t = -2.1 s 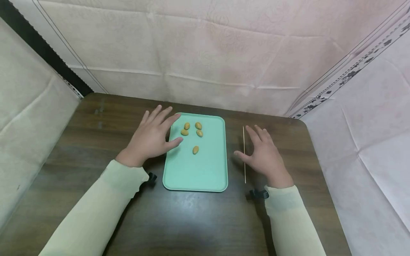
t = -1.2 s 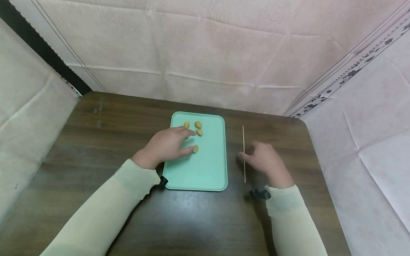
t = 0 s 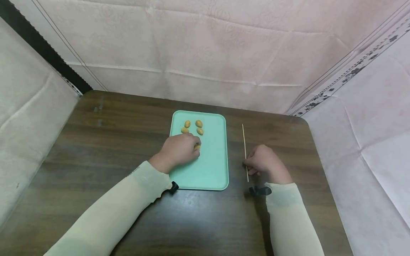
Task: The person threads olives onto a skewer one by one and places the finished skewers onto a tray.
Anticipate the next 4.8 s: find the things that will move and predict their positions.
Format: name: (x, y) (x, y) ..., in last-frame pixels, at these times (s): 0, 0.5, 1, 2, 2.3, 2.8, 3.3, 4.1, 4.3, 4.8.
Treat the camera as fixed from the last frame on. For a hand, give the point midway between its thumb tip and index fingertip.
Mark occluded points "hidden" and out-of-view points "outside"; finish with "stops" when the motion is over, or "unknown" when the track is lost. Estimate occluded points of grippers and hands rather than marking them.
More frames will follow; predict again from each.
wooden skewer: (245, 153) (248, 152) (245, 138) (221, 139) (219, 139) (218, 140) (217, 141) (219, 144) (218, 142) (215, 140)
yellow-green olive: (197, 147) (198, 147) (198, 137) (188, 119) (189, 119) (188, 122) (187, 123) (191, 125) (194, 126) (202, 131)
left hand: (195, 150) (197, 148) (198, 139) (188, 121) (189, 121) (189, 123) (188, 124) (192, 125) (194, 127) (202, 132)
right hand: (245, 163) (247, 163) (249, 150) (238, 151) (236, 151) (235, 152) (231, 153) (225, 150) stops

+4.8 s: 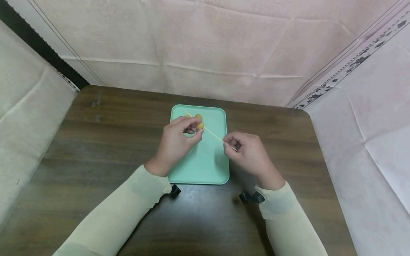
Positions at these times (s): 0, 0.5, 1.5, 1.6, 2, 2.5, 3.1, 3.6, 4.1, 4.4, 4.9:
wooden skewer: (214, 134) (213, 134) (218, 125) (221, 124) (224, 124) (221, 126) (218, 127) (216, 127) stops
yellow-green olive: (201, 126) (206, 131) (221, 129) (224, 128) (228, 128) (225, 130) (222, 131) (221, 132) stops
yellow-green olive: hidden hidden (186, 125) (186, 125) (186, 125) (185, 123) (185, 110) stops
left hand: (200, 127) (207, 132) (202, 121) (196, 118) (184, 125) (184, 126) (186, 111) stops
right hand: (223, 144) (222, 142) (230, 136) (233, 135) (237, 135) (234, 137) (232, 137) (231, 138) stops

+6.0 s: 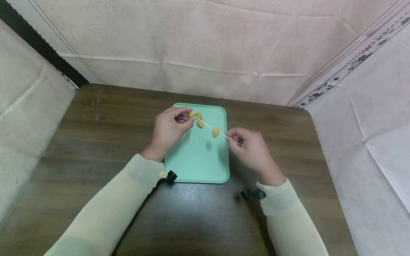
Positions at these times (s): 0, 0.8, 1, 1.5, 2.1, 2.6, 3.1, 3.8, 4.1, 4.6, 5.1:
wooden skewer: (211, 127) (211, 127) (211, 127) (211, 127) (211, 128) (211, 127) (211, 126) (220, 124) (221, 125) stops
yellow-green olive: (215, 132) (215, 132) (214, 132) (214, 133) (215, 133) (214, 133) (215, 131) (225, 129) (224, 130) stops
yellow-green olive: (192, 114) (202, 122) (204, 122) (206, 125) (207, 126) (208, 127) (208, 124) (218, 123) (218, 125) stops
yellow-green olive: (187, 116) (187, 116) (187, 116) (187, 116) (187, 116) (187, 116) (187, 116) (187, 116) (187, 116) (190, 109) (188, 108)
left hand: (191, 115) (202, 122) (204, 124) (206, 126) (207, 128) (208, 128) (208, 126) (187, 116) (187, 115) (190, 109) (188, 107)
right hand: (225, 138) (224, 138) (224, 138) (224, 139) (224, 139) (224, 139) (224, 136) (234, 136) stops

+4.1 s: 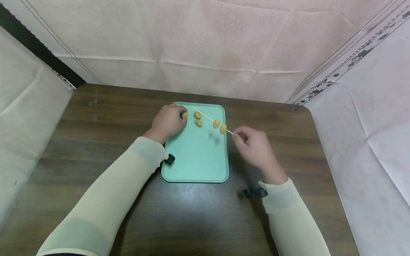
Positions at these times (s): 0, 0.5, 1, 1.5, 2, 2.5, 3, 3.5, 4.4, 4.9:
wooden skewer: (219, 124) (217, 126) (216, 126) (216, 125) (215, 125) (213, 126) (210, 126) stops
yellow-green olive: (223, 129) (222, 130) (221, 130) (220, 130) (220, 130) (217, 130) (214, 130) stops
yellow-green olive: (217, 124) (214, 124) (214, 125) (213, 125) (213, 125) (210, 125) (207, 126) stops
yellow-green olive: (184, 115) (187, 108) (186, 107) (186, 107) (186, 106) (185, 107) (183, 109) (184, 111) (191, 116) (196, 117)
left hand: (185, 114) (188, 109) (186, 107) (187, 105) (187, 106) (186, 107) (184, 110) (185, 112) (192, 117) (196, 119)
right hand: (232, 135) (231, 136) (230, 136) (230, 136) (230, 136) (226, 136) (223, 137) stops

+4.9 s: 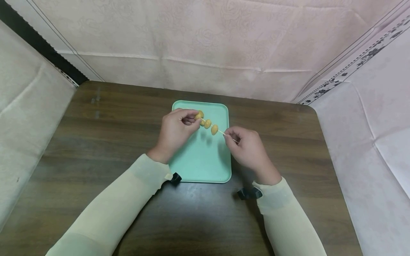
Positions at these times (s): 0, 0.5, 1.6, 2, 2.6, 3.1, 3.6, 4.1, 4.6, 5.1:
wooden skewer: (211, 125) (211, 126) (223, 121) (223, 123) (221, 124) (220, 124) (214, 126) (213, 127) stops
yellow-green olive: (215, 129) (214, 130) (226, 126) (226, 127) (225, 127) (223, 128) (220, 131) (218, 132) stops
yellow-green olive: (208, 124) (207, 123) (220, 119) (219, 121) (218, 122) (216, 122) (212, 126) stops
yellow-green olive: (199, 117) (201, 118) (213, 114) (213, 116) (211, 117) (210, 118) (205, 122) (204, 122) stops
yellow-green olive: (202, 123) (202, 123) (202, 123) (201, 121) (200, 117) (193, 111) (185, 105) stops
left hand: (199, 118) (201, 119) (199, 121) (200, 122) (199, 118) (193, 110) (185, 104) (184, 103) (184, 105) (185, 108)
right hand: (223, 136) (223, 136) (235, 131) (234, 133) (233, 133) (232, 135) (229, 138) (228, 138) stops

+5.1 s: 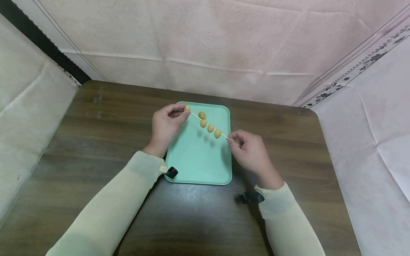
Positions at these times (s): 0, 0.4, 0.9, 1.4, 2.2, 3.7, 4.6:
wooden skewer: (213, 129) (211, 128) (210, 128) (212, 127) (213, 128) (227, 120) (225, 126)
yellow-green olive: (218, 134) (216, 134) (215, 133) (217, 133) (217, 133) (232, 126) (230, 131)
yellow-green olive: (211, 128) (209, 128) (208, 128) (210, 127) (210, 127) (225, 120) (223, 125)
yellow-green olive: (203, 123) (202, 123) (201, 123) (202, 122) (204, 122) (218, 115) (216, 120)
yellow-green olive: (186, 108) (188, 109) (189, 111) (193, 113) (197, 115) (211, 110) (209, 115)
left hand: (187, 109) (188, 110) (190, 111) (194, 114) (197, 116) (203, 115) (196, 112)
right hand: (227, 140) (225, 140) (224, 139) (225, 139) (226, 139) (241, 132) (240, 137)

